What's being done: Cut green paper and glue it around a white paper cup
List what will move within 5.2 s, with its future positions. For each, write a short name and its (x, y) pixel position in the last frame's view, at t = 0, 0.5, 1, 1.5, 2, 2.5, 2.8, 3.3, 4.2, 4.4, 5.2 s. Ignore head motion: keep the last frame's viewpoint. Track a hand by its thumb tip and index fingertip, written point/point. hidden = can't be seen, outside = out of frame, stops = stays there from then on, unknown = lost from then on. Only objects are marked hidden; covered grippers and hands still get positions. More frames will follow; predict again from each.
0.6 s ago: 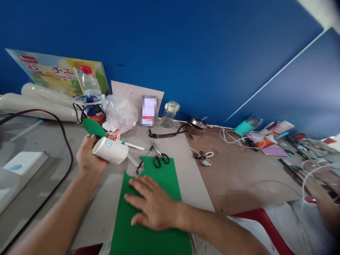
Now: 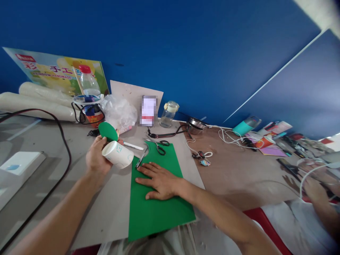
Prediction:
green paper circle: (108, 132) (128, 140) (135, 146) (133, 162) (132, 163) (132, 162) (140, 157) (127, 143) (141, 152) (135, 142) (144, 145)
white paper cup: (118, 154) (127, 161) (132, 161) (130, 168) (128, 175) (130, 168) (132, 165) (132, 167) (132, 173) (129, 168) (163, 141)
green paper sheet: (158, 191) (163, 181) stops
left hand: (111, 135)/(108, 137) (125, 142)/(124, 141) (129, 149)/(131, 144) (127, 172)/(130, 167) (135, 170)/(133, 161) (135, 174)/(133, 159) (135, 167)/(137, 149) (130, 143)/(131, 137) (141, 156)/(141, 153) (136, 151)/(135, 147) (145, 148)/(143, 145)
right hand: (145, 201)/(135, 181) (134, 172)/(141, 149) (128, 172)/(136, 149) (128, 174)/(143, 144) (129, 174)/(142, 145) (130, 173)/(141, 147) (128, 173)/(137, 149) (139, 163)/(142, 147) (137, 169)/(139, 149) (128, 176)/(132, 153) (161, 145)/(163, 137)

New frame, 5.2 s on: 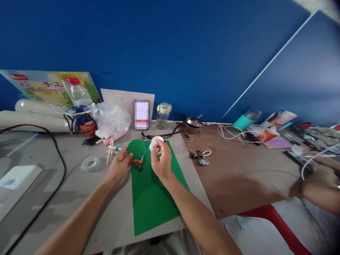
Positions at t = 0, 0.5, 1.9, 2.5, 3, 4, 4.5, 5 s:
green paper circle: (137, 149) (140, 154) (134, 152) (137, 153) (138, 154) (126, 147) (128, 149) (129, 148)
black-handled scissors: (155, 144) (155, 144) (155, 144) (155, 144) (155, 144) (155, 144) (158, 140) (161, 137)
left hand: (137, 153)/(136, 150) (136, 153)/(137, 150) (135, 154)/(132, 155) (136, 156)/(136, 156) (135, 157)/(137, 154) (128, 150)/(125, 151) (129, 150)/(128, 151) (129, 150)/(128, 151)
right hand: (153, 148)/(155, 140) (145, 154)/(143, 151) (143, 160)/(136, 152) (143, 161)/(136, 153) (143, 162)/(136, 154) (169, 138)/(168, 134) (163, 142)/(159, 141) (160, 143)/(158, 140)

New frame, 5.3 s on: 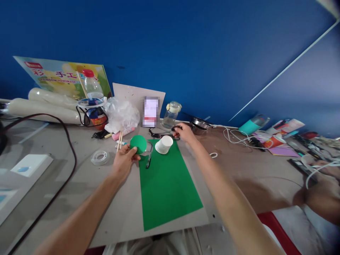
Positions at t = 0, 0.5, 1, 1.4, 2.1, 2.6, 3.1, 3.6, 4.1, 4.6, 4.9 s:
green paper circle: (138, 145) (142, 150) (135, 142) (141, 147) (132, 140) (135, 141) (136, 141) (137, 142) (144, 146) (145, 150) (135, 144)
black-handled scissors: (171, 134) (165, 136) (145, 156) (145, 162) (147, 164) (146, 164) (146, 165) (146, 165) (162, 147) (163, 146) (151, 156)
left hand: (139, 147)/(137, 148) (141, 151)/(142, 144) (135, 146)/(132, 146) (141, 150)/(137, 150) (132, 142)/(131, 146) (134, 143)/(133, 148) (135, 144)/(135, 148) (136, 144)/(135, 149) (144, 150)/(141, 151) (146, 152)/(143, 154) (141, 148)/(138, 151)
right hand: (175, 129)/(175, 127) (174, 133)/(176, 129) (157, 147)/(151, 149) (143, 167)/(138, 159) (142, 170)/(144, 165) (141, 171)/(142, 166) (140, 171)/(142, 166) (141, 170)/(142, 166) (151, 155)/(157, 145) (154, 152)/(157, 145) (144, 163)/(147, 155)

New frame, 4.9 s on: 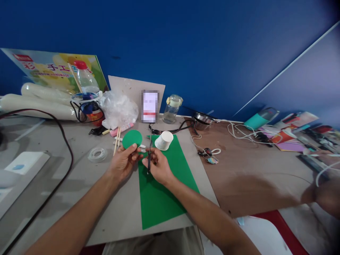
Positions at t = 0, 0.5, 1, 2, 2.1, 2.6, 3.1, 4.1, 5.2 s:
green paper circle: (132, 140) (141, 145) (137, 146) (134, 145) (134, 145) (135, 145) (135, 145) (132, 144) (130, 145)
black-handled scissors: (149, 153) (160, 145) (157, 147) (147, 157) (147, 157) (147, 155) (146, 155) stops
left hand: (139, 145)/(135, 148) (146, 149)/(143, 151) (142, 147)/(139, 147) (141, 146)/(137, 147) (141, 146)/(138, 147) (141, 146)/(137, 147) (141, 146)/(137, 147) (140, 145)/(136, 147) (136, 147)/(131, 148)
right hand: (142, 160)/(146, 152) (150, 152)/(155, 142) (147, 153)/(151, 147) (138, 162)/(141, 158) (138, 162)/(141, 159) (139, 160)/(140, 159) (139, 159)/(139, 158) (140, 161)/(142, 160) (139, 164)/(141, 164)

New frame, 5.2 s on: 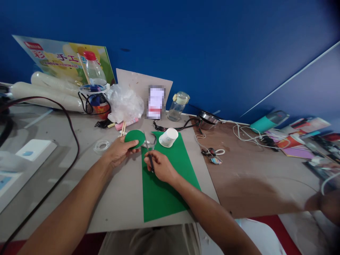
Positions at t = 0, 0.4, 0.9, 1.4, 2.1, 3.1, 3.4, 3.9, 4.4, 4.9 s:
green paper circle: (135, 139) (132, 140) (133, 140) (136, 142) (136, 142) (133, 144) (132, 146) (132, 145) (135, 150) (151, 149)
black-handled scissors: (149, 152) (150, 154) (152, 151) (151, 151) (150, 152) (153, 155) (153, 157) (151, 155) (157, 145) (168, 142)
left hand: (141, 142)/(136, 142) (137, 142)/(136, 141) (139, 142)/(135, 142) (141, 144)/(136, 146) (141, 144)/(136, 145) (138, 147)/(134, 146) (137, 148)/(134, 147) (136, 148)/(132, 147) (138, 154)/(139, 152) (147, 151)/(150, 148)
right hand: (143, 159)/(144, 158) (146, 160)/(146, 161) (146, 154)/(148, 159) (145, 156)/(148, 159) (145, 155)/(145, 159) (147, 161)/(151, 163) (148, 163)/(152, 164) (146, 162)/(149, 163) (151, 153)/(152, 149) (159, 146)/(164, 141)

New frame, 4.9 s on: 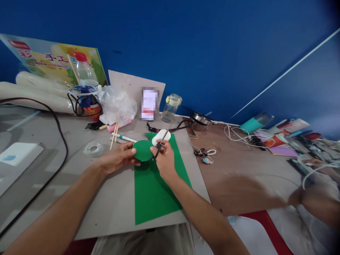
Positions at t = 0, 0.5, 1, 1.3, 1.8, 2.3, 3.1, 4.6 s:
green paper circle: (143, 150) (128, 143) (128, 143) (131, 146) (129, 145) (127, 143) (135, 146) (129, 138)
black-handled scissors: (160, 144) (147, 153) (143, 157) (144, 154) (144, 155) (147, 154) (152, 147) (152, 148)
left hand: (139, 152)/(142, 150) (136, 142)/(131, 146) (137, 143)/(131, 148) (140, 146)/(133, 150) (139, 145)/(132, 151) (135, 144)/(131, 145) (139, 147)/(134, 150) (131, 139)/(130, 140)
right hand: (151, 148)/(157, 142) (139, 157)/(143, 153) (133, 162)/(138, 160) (136, 158)/(139, 159) (135, 158)/(139, 160) (149, 159)/(150, 148) (150, 158)/(152, 155) (151, 150)/(152, 145)

